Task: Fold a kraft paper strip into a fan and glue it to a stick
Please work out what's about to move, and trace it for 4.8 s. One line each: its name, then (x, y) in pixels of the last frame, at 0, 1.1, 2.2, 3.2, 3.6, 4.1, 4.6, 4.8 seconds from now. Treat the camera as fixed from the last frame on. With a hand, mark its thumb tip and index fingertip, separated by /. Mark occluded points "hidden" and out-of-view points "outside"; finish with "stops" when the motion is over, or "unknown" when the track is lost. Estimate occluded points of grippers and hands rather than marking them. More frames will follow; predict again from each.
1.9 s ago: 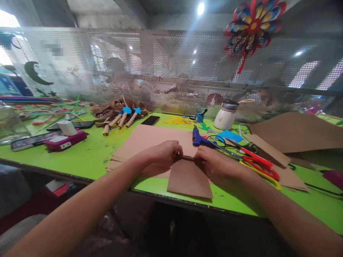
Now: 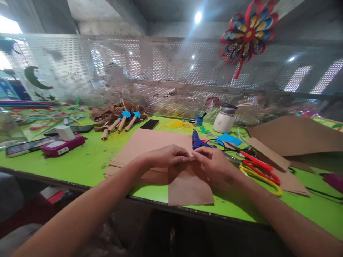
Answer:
partly pleated kraft paper strip: (190, 183) (197, 181) (201, 167) (187, 177) (187, 184) (182, 182) (183, 179) (183, 179)
left hand: (190, 161)/(190, 165) (190, 158)/(189, 162) (186, 151)/(180, 158) unknown
right hand: (194, 155)/(191, 157) (199, 156)/(198, 156) (206, 147)/(204, 152) (201, 159)/(195, 163) (192, 163)/(190, 167) (191, 164)/(192, 165) (192, 164)/(190, 168) (195, 165)/(192, 168)

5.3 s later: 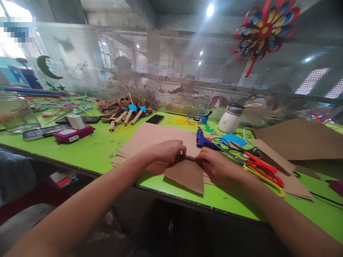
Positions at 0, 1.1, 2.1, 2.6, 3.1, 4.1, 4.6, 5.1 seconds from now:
partly pleated kraft paper strip: (186, 175) (188, 174) (190, 177) (192, 177) (197, 168) (199, 169) (201, 169) (202, 168)
left hand: (176, 158)/(182, 159) (179, 157)/(180, 159) (193, 153)/(182, 161) (195, 154)/(188, 161) (196, 152)/(196, 156) (194, 155)/(195, 156) (194, 153)/(198, 153) (191, 154)/(194, 155)
right hand: (201, 162)/(197, 166) (201, 163)/(195, 165) (201, 159)/(191, 154) (202, 157)/(194, 152) (210, 142)/(201, 151) (206, 149)/(207, 152) (213, 146)/(199, 148) (206, 149)/(203, 150)

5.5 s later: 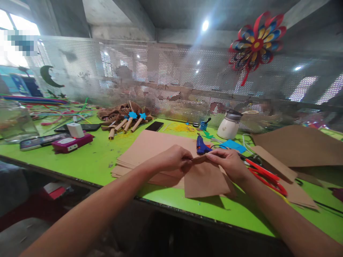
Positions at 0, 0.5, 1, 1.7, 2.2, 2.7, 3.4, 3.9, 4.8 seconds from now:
partly pleated kraft paper strip: (205, 178) (204, 179) (199, 180) (203, 174) (215, 190) (192, 169) (196, 186) (195, 182) (195, 183)
left hand: (189, 164)/(189, 170) (188, 163)/(189, 166) (197, 162)/(195, 165) (190, 160)/(188, 163) (198, 167)/(198, 167) unknown
right hand: (207, 156)/(205, 158) (205, 160)/(204, 162) (200, 162)/(200, 162) (208, 154)/(207, 158) (211, 167)/(203, 153) (208, 160)/(204, 161) (196, 167)/(195, 169) (198, 169)/(197, 174) (206, 175)/(202, 176)

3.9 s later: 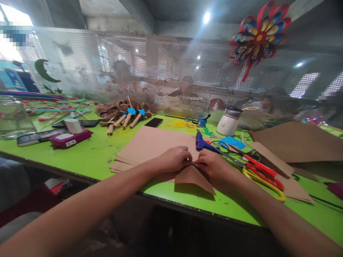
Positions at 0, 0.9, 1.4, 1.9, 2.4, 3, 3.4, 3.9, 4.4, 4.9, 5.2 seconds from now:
partly pleated kraft paper strip: (193, 177) (194, 178) (194, 182) (194, 176) (194, 181) (188, 175) (189, 173) (193, 170) (195, 171) (195, 172) (197, 175)
left hand: (191, 163)/(191, 164) (179, 165)/(187, 164) (192, 165)/(188, 164) (185, 162)/(188, 164) (187, 167)/(186, 169) (193, 145)/(188, 155) (196, 155)/(185, 161) (195, 152)/(192, 158) (196, 153)/(195, 156) (196, 155)/(194, 158) (195, 158)/(194, 160)
right hand: (196, 164)/(196, 170) (204, 171)/(200, 171) (196, 164)/(201, 168) (200, 169)/(200, 170) (203, 174)/(202, 172) (201, 169)/(199, 168) (200, 165)/(198, 164) (202, 150)/(203, 159) (204, 155)/(205, 159) (204, 158)/(202, 158) (203, 159)/(200, 162)

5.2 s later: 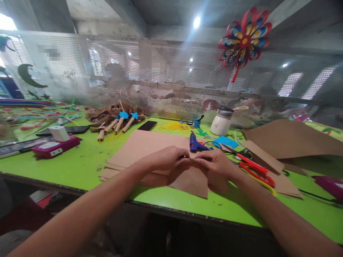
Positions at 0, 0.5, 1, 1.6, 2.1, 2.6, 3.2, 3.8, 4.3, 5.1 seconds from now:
partly pleated kraft paper strip: (191, 178) (191, 177) (190, 178) (188, 177) (201, 193) (195, 167) (188, 182) (187, 178) stops
left hand: (188, 161)/(188, 163) (185, 162)/(181, 167) (185, 158)/(178, 166) (186, 158)/(182, 163) (191, 159)/(190, 165) (186, 144)/(187, 150) (184, 164)/(187, 165) (184, 165)/(184, 167) (178, 166)/(183, 166) unknown
right hand: (196, 162)/(194, 165) (198, 160)/(200, 168) (196, 162)/(194, 165) (196, 161)/(193, 163) (201, 171)/(191, 158) (203, 156)/(195, 156) (191, 165)/(189, 168) (189, 166)/(188, 168) (198, 167)/(195, 170) (198, 173)/(198, 175)

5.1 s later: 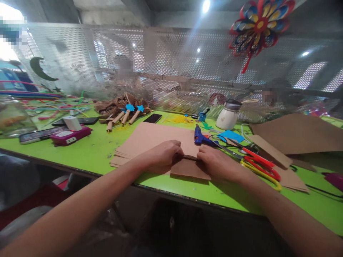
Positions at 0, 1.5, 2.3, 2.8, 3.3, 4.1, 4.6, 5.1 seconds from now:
partly pleated kraft paper strip: (189, 168) (189, 171) (194, 172) (193, 170) (199, 164) (199, 167) (194, 160) (194, 174)
right hand: (200, 163)/(201, 165) (198, 154)/(194, 154) (198, 151)/(198, 154) (198, 150)/(199, 153) (203, 144)/(205, 147) (204, 168)/(194, 157) (202, 149)/(196, 151) (192, 157)/(191, 162)

